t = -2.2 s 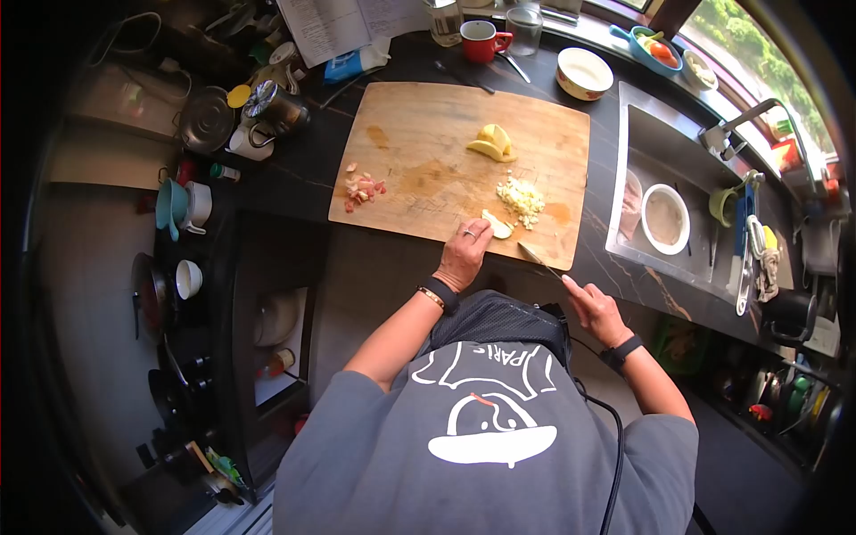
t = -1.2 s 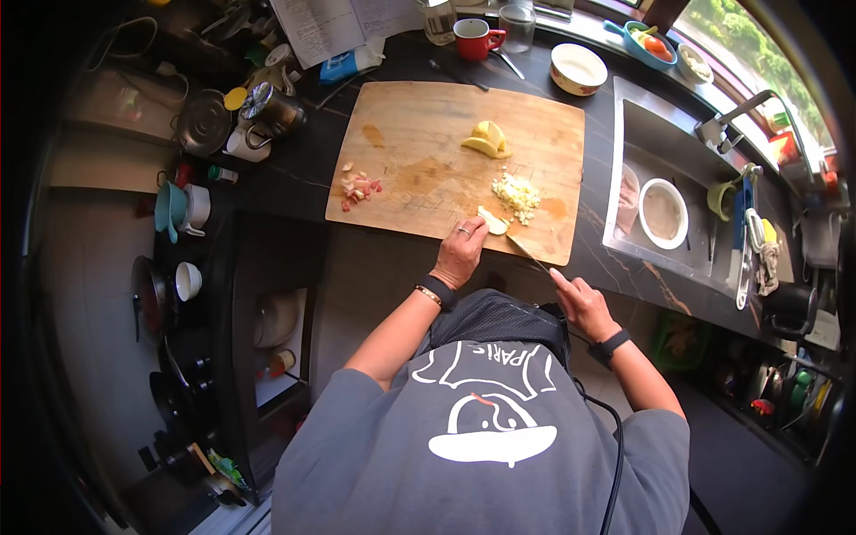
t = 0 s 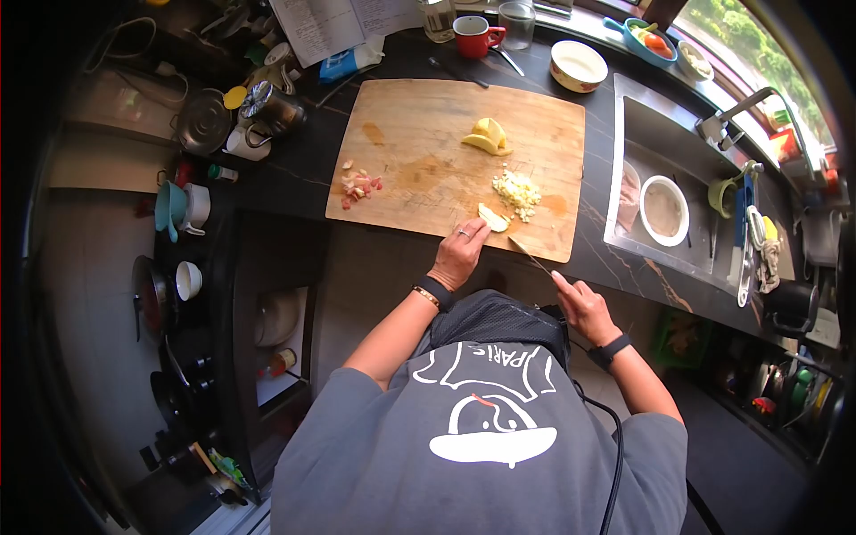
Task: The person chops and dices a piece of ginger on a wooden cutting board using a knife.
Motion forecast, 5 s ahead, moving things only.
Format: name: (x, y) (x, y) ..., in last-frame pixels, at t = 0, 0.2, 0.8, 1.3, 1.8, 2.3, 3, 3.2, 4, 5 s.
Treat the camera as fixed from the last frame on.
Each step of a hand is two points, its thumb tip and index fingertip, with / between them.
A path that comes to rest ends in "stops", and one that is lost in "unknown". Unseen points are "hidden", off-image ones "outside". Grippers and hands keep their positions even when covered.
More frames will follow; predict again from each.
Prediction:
kitchen knife: (538, 262) (537, 254) (502, 234) (537, 266) (512, 244) (517, 250) (553, 246) (549, 249) (520, 233) (516, 238)
left hand: (479, 238)/(487, 226) (478, 239)/(487, 227) (479, 239)/(487, 227) (479, 238)/(486, 226) (479, 239)/(486, 227) (479, 238)/(486, 227) (497, 231)/(503, 219) (504, 235)/(506, 228) (495, 232)/(495, 218) (494, 226)/(495, 219)
right hand: (561, 297)/(553, 272) (559, 290)/(552, 266) (520, 264)/(510, 239) (561, 302)/(553, 277) (526, 269)/(517, 245) (539, 280)/(530, 258) (568, 283)/(569, 261) (564, 285)/(565, 262) (535, 262)/(532, 239) (528, 266)/(525, 241)

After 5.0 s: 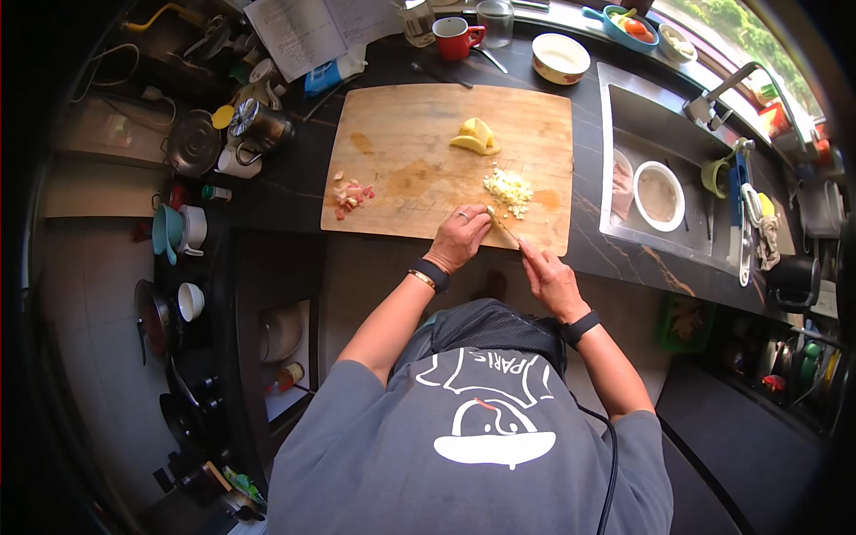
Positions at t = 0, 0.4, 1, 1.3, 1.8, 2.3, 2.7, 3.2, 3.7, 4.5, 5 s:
right hand: (525, 263)/(520, 238) (516, 257)/(511, 232) (523, 269)/(518, 243) (513, 261)/(508, 236) (535, 274)/(536, 249) (515, 269)/(510, 243) (528, 281)/(524, 257) (516, 272)/(512, 246) (510, 269)/(507, 243) (504, 267)/(501, 243) (525, 275)/(522, 252)

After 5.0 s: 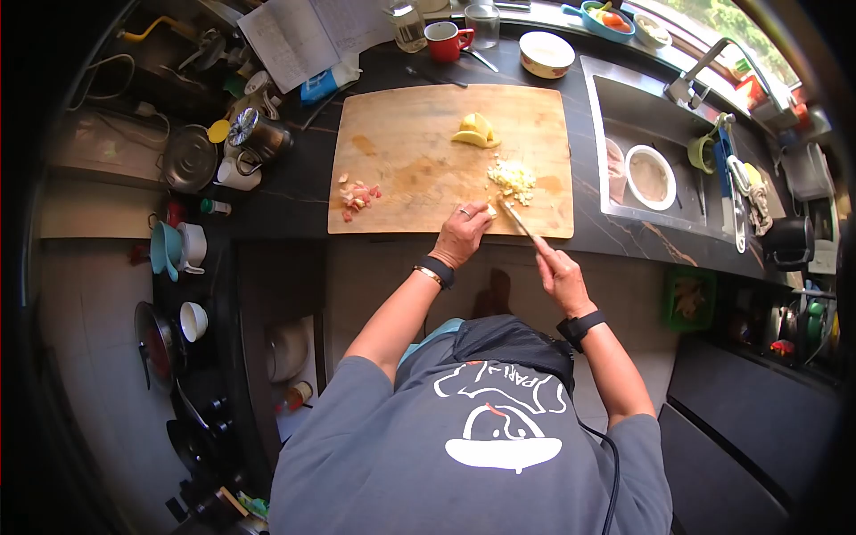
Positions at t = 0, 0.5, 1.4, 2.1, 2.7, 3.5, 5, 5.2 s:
kitchen knife: (524, 229) (501, 222) (504, 229) (522, 225) (499, 226) (530, 197) (516, 211) (507, 221)
right hand: (537, 258)/(533, 234) (512, 252)/(508, 228) (514, 259)/(511, 235) (535, 253)/(531, 232) (510, 256)/(506, 231) (544, 221)/(536, 209) (528, 237)/(526, 217) (521, 245)/(518, 226)

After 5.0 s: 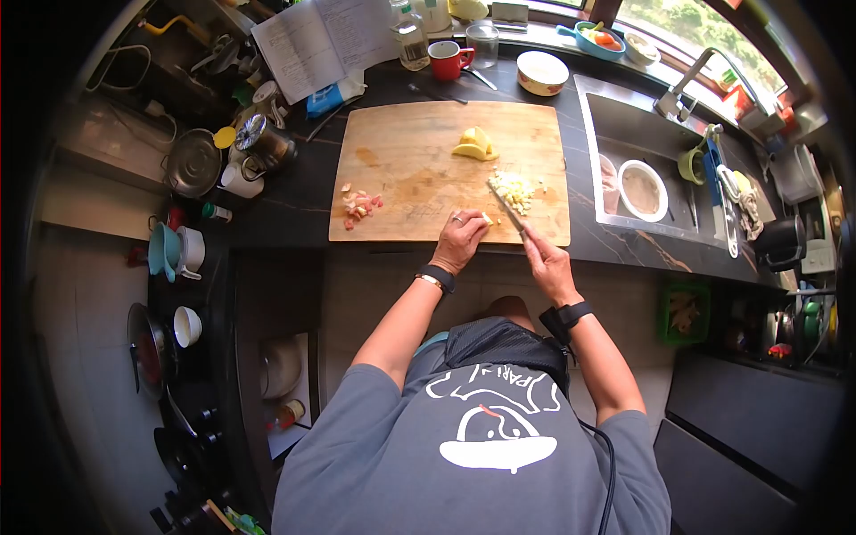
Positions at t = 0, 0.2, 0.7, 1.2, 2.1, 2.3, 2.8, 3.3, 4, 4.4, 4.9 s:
kitchen knife: (515, 219) (506, 229) (503, 234) (505, 234) (498, 233) (511, 239) (498, 233) (502, 234) (497, 234) (493, 233) (517, 234)
right hand: (527, 244)/(524, 225) (520, 252)/(517, 234) (516, 262)/(512, 240) (521, 264)/(516, 243) (512, 259)/(508, 237) (528, 267)/(524, 246) (513, 261)/(507, 239) (518, 262)/(513, 242) (512, 261)/(506, 239) (509, 260)/(503, 238) (530, 263)/(525, 245)

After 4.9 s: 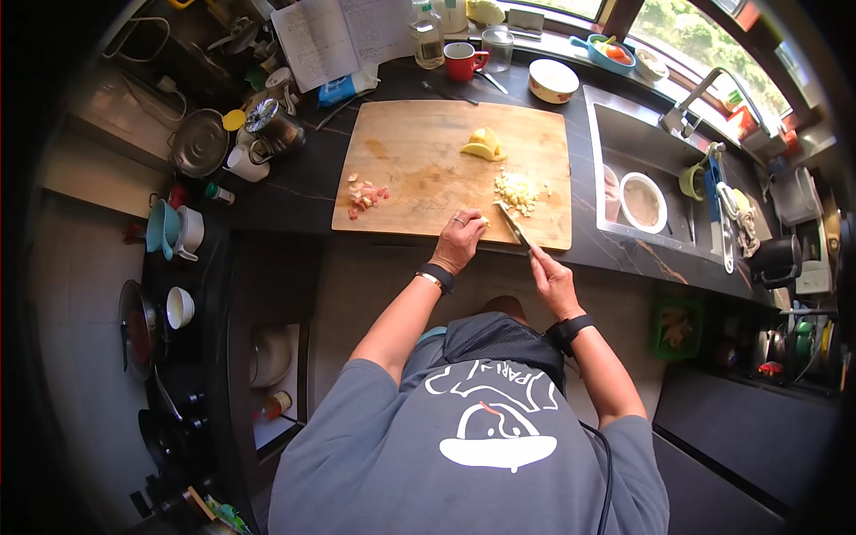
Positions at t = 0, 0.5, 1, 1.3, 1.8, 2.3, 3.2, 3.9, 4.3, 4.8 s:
kitchen knife: (520, 234) (502, 233) (502, 233) (519, 233) (501, 233) (494, 229) (498, 234) (515, 220) (533, 217) (550, 213)
left hand: (483, 227)/(483, 223) (482, 227)/(483, 223) (481, 227)/(482, 223) (478, 228)/(478, 224) (476, 229)/(479, 224) (477, 229)/(479, 224) (479, 229)/(480, 224) (481, 226)/(483, 222) (507, 202)/(495, 184) (536, 198)/(496, 160)
right hand: (531, 264)/(528, 245) (517, 262)/(513, 243) (516, 262)/(513, 242) (534, 264)/(531, 245) (516, 262)/(513, 241) (508, 257)/(505, 238) (514, 261)/(509, 241) (525, 241)/(525, 223) (542, 235)/(545, 218) (560, 230)/(563, 211)

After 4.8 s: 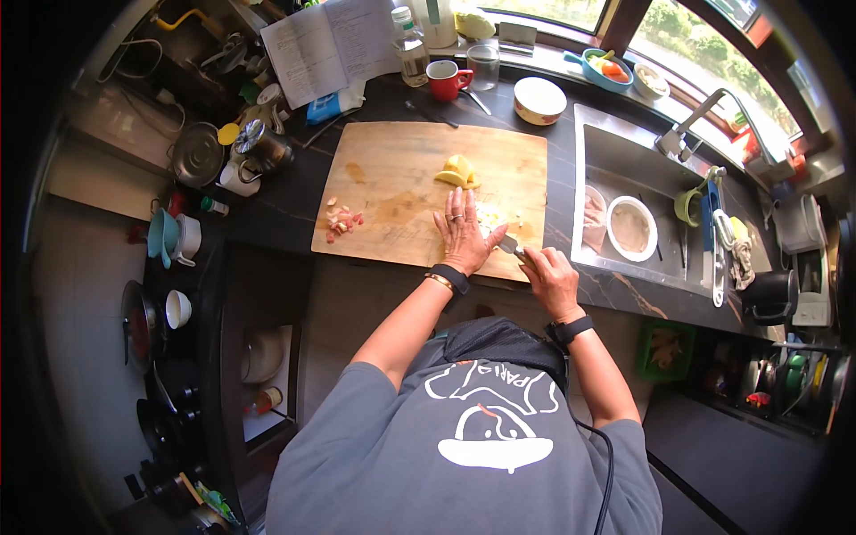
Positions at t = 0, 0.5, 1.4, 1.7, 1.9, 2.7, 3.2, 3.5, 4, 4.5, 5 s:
kitchen knife: (514, 249) (523, 255) (523, 251) (498, 269) (507, 251) (495, 243) (499, 242) (499, 254) (506, 228) (515, 228) (518, 236)
ginger slice: (451, 178) (451, 178) (451, 178) (454, 178) (454, 179) (458, 235) (469, 247) stops
left hand: (505, 229)/(468, 190) (475, 219)/(454, 191) (474, 210)/(448, 184) (452, 195)/(449, 170) (454, 196)/(454, 171) (447, 243)/(453, 234) (463, 261)/(464, 252) (468, 259)/(467, 251) (468, 255)/(468, 242) (464, 247)/(467, 244) (463, 235)/(467, 230)
right hand: (524, 266)/(527, 248) (543, 270)/(543, 266) (549, 264)/(546, 278) (518, 279)/(521, 278) (525, 263)/(527, 265) (513, 256)/(515, 257) (518, 260)/(514, 247) (519, 269)/(507, 251) (525, 252)/(519, 232) (538, 253)/(532, 234) (542, 256)/(536, 236)

